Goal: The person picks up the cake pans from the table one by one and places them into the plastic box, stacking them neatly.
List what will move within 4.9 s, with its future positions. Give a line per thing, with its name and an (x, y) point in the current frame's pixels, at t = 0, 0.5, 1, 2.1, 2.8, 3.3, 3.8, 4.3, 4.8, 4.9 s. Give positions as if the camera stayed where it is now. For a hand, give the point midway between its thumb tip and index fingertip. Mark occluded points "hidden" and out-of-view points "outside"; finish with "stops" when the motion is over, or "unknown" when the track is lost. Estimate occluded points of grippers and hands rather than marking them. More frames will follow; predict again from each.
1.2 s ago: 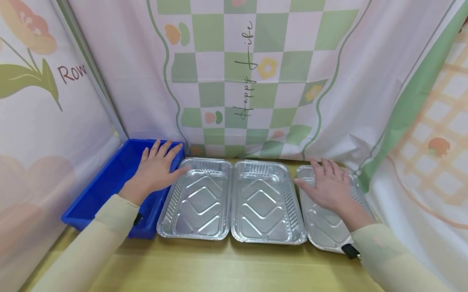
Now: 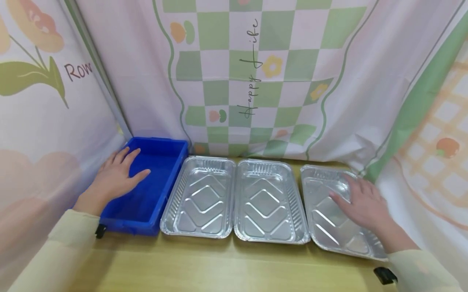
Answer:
left hand: (153, 160) (136, 165) (120, 173) (111, 186) (101, 195) (97, 202) stops
right hand: (348, 182) (358, 192) (366, 197) (372, 209) (377, 213) (379, 220) (381, 225) (383, 226) (386, 227) (386, 228)

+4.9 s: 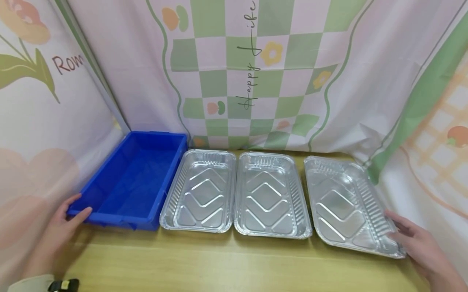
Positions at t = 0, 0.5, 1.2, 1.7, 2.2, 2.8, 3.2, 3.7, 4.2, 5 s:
rectangular aluminum foil cake pan: (348, 205) (348, 202) (343, 195) (334, 192) (327, 191) (320, 190) (314, 189) (311, 188) (304, 186) (296, 184)
right hand: (392, 222) (394, 221) (392, 215) (382, 211) (373, 209) (364, 207) (358, 206) (353, 205) (347, 203) (338, 199)

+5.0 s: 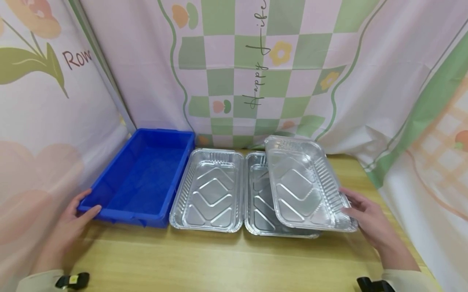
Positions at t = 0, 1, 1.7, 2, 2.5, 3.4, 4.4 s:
rectangular aluminum foil cake pan: (305, 183) (296, 181) (287, 181) (283, 180) (277, 180) (267, 179) (248, 176)
right hand: (348, 199) (339, 197) (330, 195) (326, 195) (320, 195) (310, 193) (293, 190)

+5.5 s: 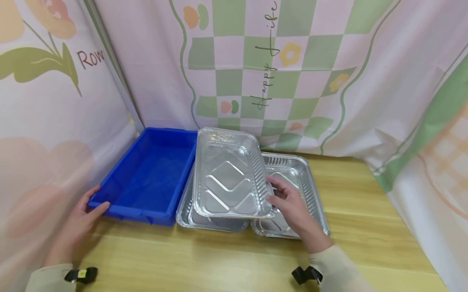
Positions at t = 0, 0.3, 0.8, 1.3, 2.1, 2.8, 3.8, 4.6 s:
rectangular aluminum foil cake pan: (230, 173) (223, 172) (214, 170) (204, 168) (185, 165) (165, 161) (151, 163) (149, 172)
right hand: (276, 187) (269, 187) (260, 185) (248, 183) (231, 178) (210, 171) (186, 168) (177, 170)

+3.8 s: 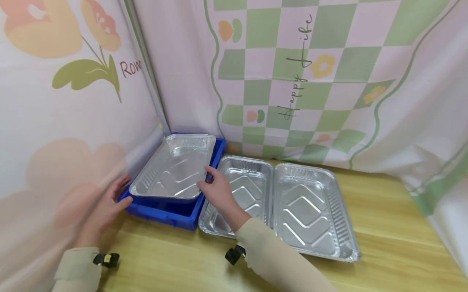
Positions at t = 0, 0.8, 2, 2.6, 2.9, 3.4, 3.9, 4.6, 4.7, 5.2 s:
rectangular aluminum foil cake pan: (178, 167) (176, 175) (180, 178) stops
right hand: (212, 174) (202, 176) (228, 177) (252, 183) (264, 184) (287, 190) (303, 192) (328, 199) (331, 200) (348, 203)

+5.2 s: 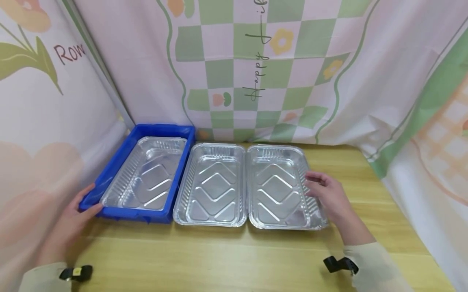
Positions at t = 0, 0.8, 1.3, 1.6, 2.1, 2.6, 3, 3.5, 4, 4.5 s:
right hand: (315, 178) (328, 183) (329, 188) (326, 192) stops

